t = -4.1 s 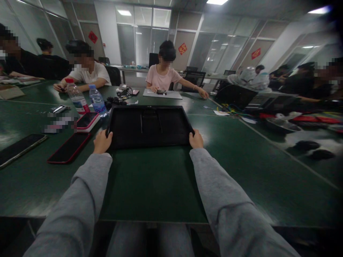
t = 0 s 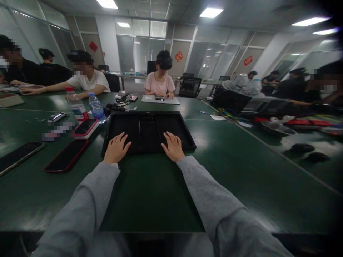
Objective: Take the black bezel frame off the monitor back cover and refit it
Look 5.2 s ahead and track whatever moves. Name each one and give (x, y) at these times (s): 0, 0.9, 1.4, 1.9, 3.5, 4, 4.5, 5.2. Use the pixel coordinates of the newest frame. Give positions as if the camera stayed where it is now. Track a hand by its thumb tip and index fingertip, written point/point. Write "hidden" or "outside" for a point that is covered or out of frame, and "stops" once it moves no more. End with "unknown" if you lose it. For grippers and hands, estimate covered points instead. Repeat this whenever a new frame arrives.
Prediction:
black monitor bezel frame: (147, 132) (147, 132) (147, 132) (147, 132) hidden (257, 138) (216, 133) (155, 124)
black monitor back cover: (147, 133) (147, 133) (147, 133) (147, 132) hidden (256, 139) stops
left hand: (130, 143)/(128, 135) (110, 139)/(106, 135) (109, 138)/(106, 136) (102, 137)/(100, 135) (107, 140)/(103, 136) (108, 140)/(105, 136) (109, 140)/(106, 136) (112, 134)/(107, 130)
right hand: (163, 144)/(164, 134) (188, 137)/(191, 131) (188, 138)/(190, 132) (189, 142)/(189, 133) unknown

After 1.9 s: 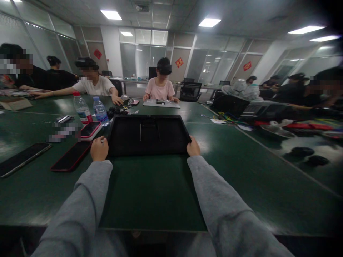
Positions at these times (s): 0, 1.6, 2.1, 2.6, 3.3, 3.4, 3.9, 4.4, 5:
black monitor bezel frame: (148, 134) hidden (255, 141) (215, 135) (156, 127) (154, 127) (151, 123) (152, 123) (151, 131)
black monitor back cover: (148, 135) hidden (253, 142) stops
left hand: (105, 139)/(104, 137) (110, 141)/(106, 138) (111, 141)/(108, 138) (111, 141)/(109, 138) (115, 136)/(110, 133) (115, 136)/(112, 133) (115, 136)/(116, 139) (115, 136)/(117, 139) unknown

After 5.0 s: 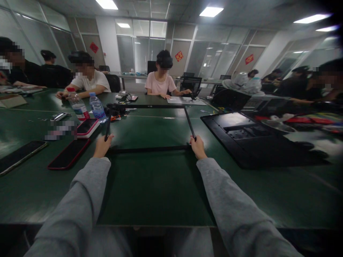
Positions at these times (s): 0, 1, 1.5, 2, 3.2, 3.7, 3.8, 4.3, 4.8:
black monitor bezel frame: (150, 127) (149, 136) stops
right hand: (191, 135)/(190, 137) (190, 141)/(189, 139) stops

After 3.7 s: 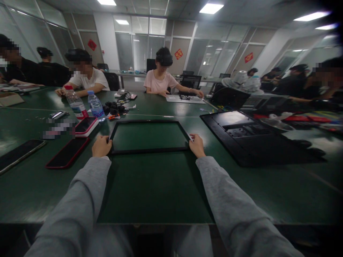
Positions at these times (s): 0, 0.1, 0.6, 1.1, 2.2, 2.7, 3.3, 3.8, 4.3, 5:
black monitor bezel frame: (148, 136) (149, 136) (148, 136) (148, 136) (149, 136) (149, 136) (149, 133) (150, 117) stops
left hand: (111, 140)/(109, 137) (111, 140)/(109, 137) (111, 140)/(109, 137) (111, 140)/(109, 138) (111, 140)/(109, 138) (111, 140)/(109, 138) (111, 138)/(109, 136) (103, 131)/(99, 126) (105, 131)/(100, 127) (106, 134)/(103, 127)
right hand: (191, 141)/(189, 135) (190, 140)/(190, 135) (191, 141)/(189, 136) (191, 141)/(191, 137) (190, 141)/(190, 138) (190, 141)/(190, 138) (191, 140)/(190, 137) (197, 132)/(199, 127) (194, 132)/(196, 130) (191, 135)/(191, 134)

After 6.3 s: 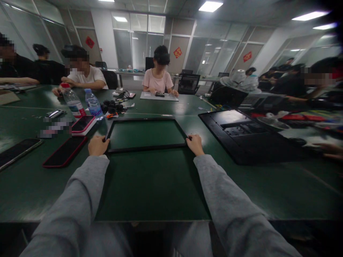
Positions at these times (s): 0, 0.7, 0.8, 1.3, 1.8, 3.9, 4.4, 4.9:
black monitor bezel frame: (146, 134) (146, 134) (146, 134) (146, 134) (147, 134) (151, 111) (149, 118) (149, 117)
black monitor back cover: (248, 133) (248, 133) (248, 133) (248, 133) (248, 133) (179, 126) (148, 127) (149, 127)
left hand: (109, 139)/(107, 138) (109, 139)/(106, 138) (109, 139)/(106, 137) (109, 138)/(106, 137) (120, 140)/(118, 137) (118, 139)/(116, 136) (121, 141)/(117, 138) (123, 141)/(120, 139)
right hand: (187, 139)/(186, 137) (187, 139)/(187, 137) (188, 139)/(187, 136) (188, 139)/(186, 136) (187, 138)/(187, 135) (195, 146)/(206, 136) (198, 129)/(196, 129) (191, 132)/(193, 127)

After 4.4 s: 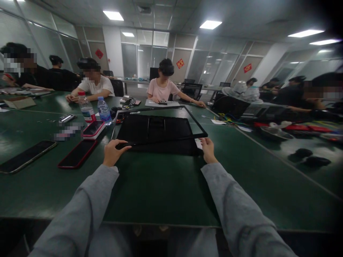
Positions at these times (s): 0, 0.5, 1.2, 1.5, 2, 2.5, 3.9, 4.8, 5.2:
black monitor bezel frame: (157, 124) (156, 123) (158, 132) (158, 132) (155, 135) stops
left hand: (130, 146)/(126, 143) (131, 146)/(128, 143) (133, 149)/(130, 145) (129, 143)/(125, 137) (118, 141)/(114, 138) (117, 141)/(114, 139) (119, 140)/(114, 136) (134, 145)/(135, 140) (117, 138)/(114, 136)
right hand: (203, 136)/(200, 136) (196, 139)/(198, 134) (196, 142)/(196, 138) (196, 142)/(195, 138) (194, 143)/(194, 137) (195, 143)/(194, 137) (195, 141)/(197, 135) (172, 145)/(170, 140) (187, 140)/(184, 136)

